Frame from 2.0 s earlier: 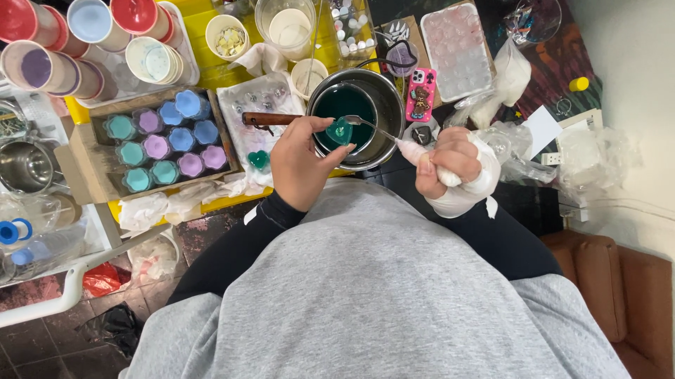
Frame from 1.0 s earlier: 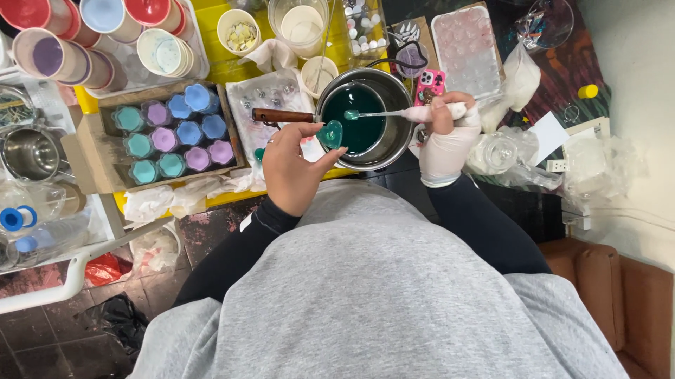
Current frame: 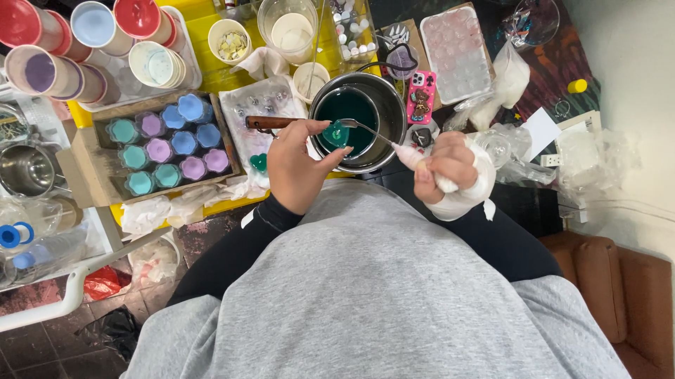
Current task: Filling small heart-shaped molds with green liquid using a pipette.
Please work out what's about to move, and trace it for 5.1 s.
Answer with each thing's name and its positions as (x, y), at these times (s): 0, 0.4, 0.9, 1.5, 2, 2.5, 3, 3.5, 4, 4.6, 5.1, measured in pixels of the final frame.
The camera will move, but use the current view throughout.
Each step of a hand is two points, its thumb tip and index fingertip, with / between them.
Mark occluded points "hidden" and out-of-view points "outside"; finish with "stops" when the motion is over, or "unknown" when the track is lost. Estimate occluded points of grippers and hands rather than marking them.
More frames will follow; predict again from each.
green-filled heart-shaped mold: (335, 135) (335, 134) (321, 134) (326, 135) (340, 136) (340, 136) (330, 136) (332, 137) (345, 136) (345, 136) (331, 138)
metal spoon with wrapped pink-white handle: (401, 151) (412, 129) (395, 118) (408, 113) (408, 134) (404, 147) (400, 121) (417, 112) (418, 129) (403, 152) (400, 122)
left hand: (346, 149)/(324, 127) (346, 149)/(323, 126) (332, 149)/(309, 129) (337, 151)/(315, 130) (348, 151)/(328, 130) (349, 149)/(328, 128) (340, 151)/(317, 130) (342, 151)/(320, 132) (354, 150)/(334, 129) (353, 150)/(333, 127) (342, 153)/(318, 132)
right hand: (419, 160)/(433, 161) (447, 126)/(454, 124) (417, 114)/(420, 111) (445, 101)/(451, 98) (438, 133)/(445, 132) (422, 154)/(438, 162) (427, 115)/(430, 114) (452, 101)/(458, 97) (454, 124)/(459, 119) (420, 158)/(433, 163) (420, 122)/(424, 121)

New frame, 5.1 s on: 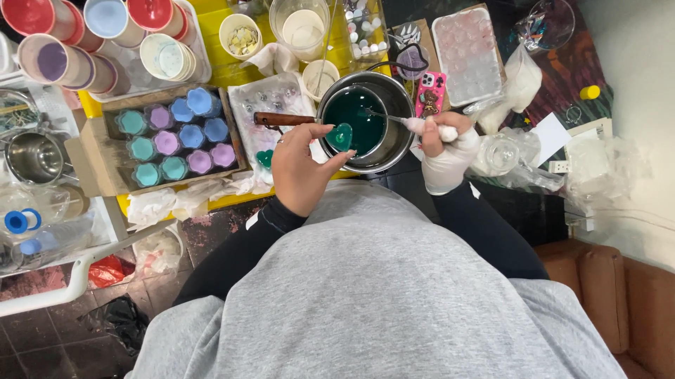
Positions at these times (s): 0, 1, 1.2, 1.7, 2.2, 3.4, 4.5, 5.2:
metal spoon with wrapped pink-white handle: (409, 123) (420, 136) (415, 148) (406, 161) (417, 127) (424, 131) (412, 125) (430, 125)
left hand: (350, 153)/(327, 131) (356, 154)/(337, 132) (356, 154)/(336, 131) (356, 154)/(337, 132) (353, 153)/(331, 132) (361, 150)/(341, 128) stops
right hand: (429, 123)/(434, 122) (455, 130)/(459, 125) (438, 154)/(448, 157) (422, 173)/(434, 177) (440, 130)/(447, 129) (456, 131)/(463, 128) (436, 121)/(440, 119) (470, 119)/(469, 123)

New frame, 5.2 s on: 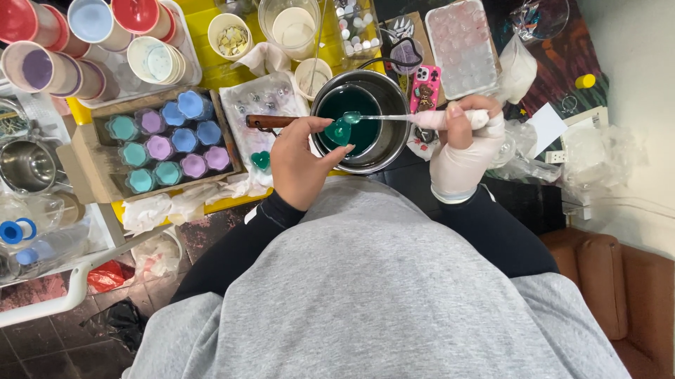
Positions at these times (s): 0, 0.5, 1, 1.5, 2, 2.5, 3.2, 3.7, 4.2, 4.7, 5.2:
metal spoon with wrapped pink-white handle: (417, 118) (399, 150) (412, 119) (407, 112) (412, 130) (403, 150) (394, 118) (409, 115) (397, 146) (410, 124) (391, 116)
right hand: (456, 110)/(456, 115) (417, 158)/(429, 163) (437, 120)/(443, 117) (442, 104)/(446, 102) (450, 123)/(454, 120) (421, 160)/(434, 162) (420, 109)/(424, 106) (447, 105)/(454, 101) (421, 154)/(432, 157) (441, 128)/(447, 124) (420, 106)/(422, 104)

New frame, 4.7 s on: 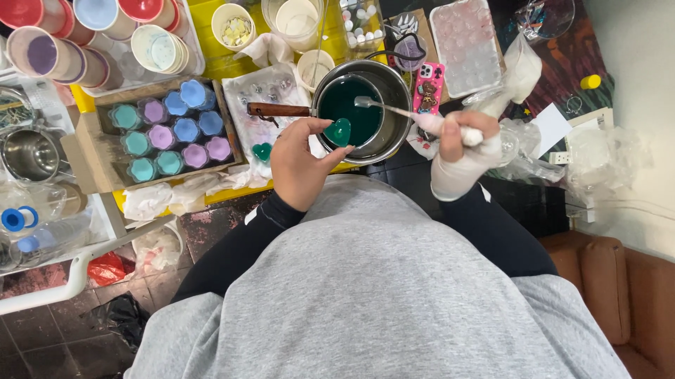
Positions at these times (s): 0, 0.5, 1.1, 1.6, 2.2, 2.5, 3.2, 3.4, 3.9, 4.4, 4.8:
metal spoon with wrapped pink-white handle: (419, 118) (400, 110) (418, 116) (406, 145) (420, 116) (408, 117) (418, 108) (423, 107) (413, 121) (402, 139) (398, 149)
left hand: (349, 148)/(327, 126) (347, 148)/(325, 126) (350, 146)/(329, 124) (352, 147)/(330, 125) (350, 148)/(327, 125) (350, 148)/(323, 114) (351, 146)/(315, 116) stops
right hand: (450, 123)/(457, 118) (429, 100)/(431, 98) (456, 107)/(463, 105) (427, 155)/(442, 158) (449, 120)/(456, 119) (431, 117)/(435, 114) (453, 98)/(456, 99) (463, 98)/(471, 94) (451, 112)/(453, 115) (427, 144)/(436, 141) (415, 154)/(427, 157)

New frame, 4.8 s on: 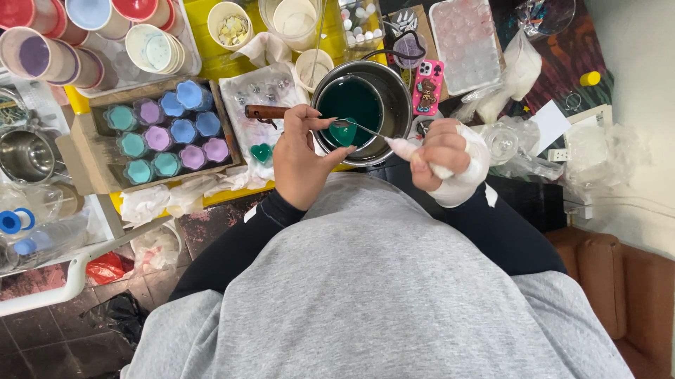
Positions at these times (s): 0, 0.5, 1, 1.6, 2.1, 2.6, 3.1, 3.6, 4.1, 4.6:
metal spoon with wrapped pink-white handle: (395, 144) (415, 108) (405, 107) (416, 118) (408, 142) (408, 140) (403, 111) (420, 104) (417, 123) (403, 155)
right hand: (412, 150)/(424, 153) (444, 107)/(453, 103) (439, 96)/(441, 95) (454, 109)/(458, 106) (432, 146)/(441, 150) (432, 149)/(443, 153) (428, 107)/(432, 104) (458, 93)/(464, 93) (453, 114)/(456, 111) (413, 163)/(430, 171)

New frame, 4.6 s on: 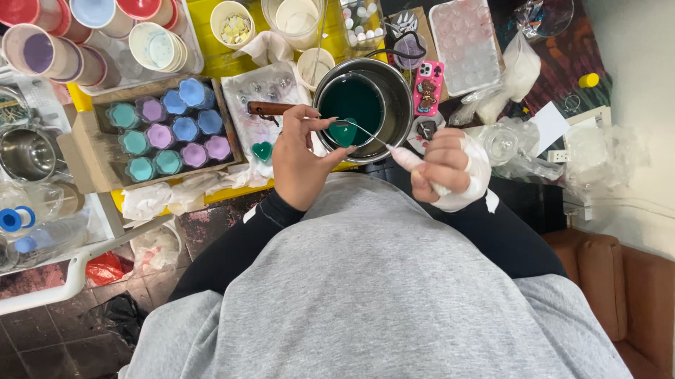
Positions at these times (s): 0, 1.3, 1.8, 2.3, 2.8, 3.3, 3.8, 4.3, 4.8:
green-filled heart-shaped mold: (343, 133) (300, 133) (299, 132) stops
metal spoon with wrapped pink-white handle: (397, 153) (377, 97) (368, 106) (360, 107) (352, 111) stops
left hand: (351, 149)/(313, 113) (313, 147)/(265, 116) (311, 147)/(264, 116) (312, 146)/(265, 113) (308, 148)/(260, 115) stops
right hand: (408, 161)/(424, 169) (397, 104)/(402, 91) (389, 105)/(396, 88) (405, 99)/(413, 82) (360, 147)/(338, 98) (347, 166)/(323, 98) (357, 172)/(343, 99) (353, 182)/(348, 136) (366, 165)/(357, 138)

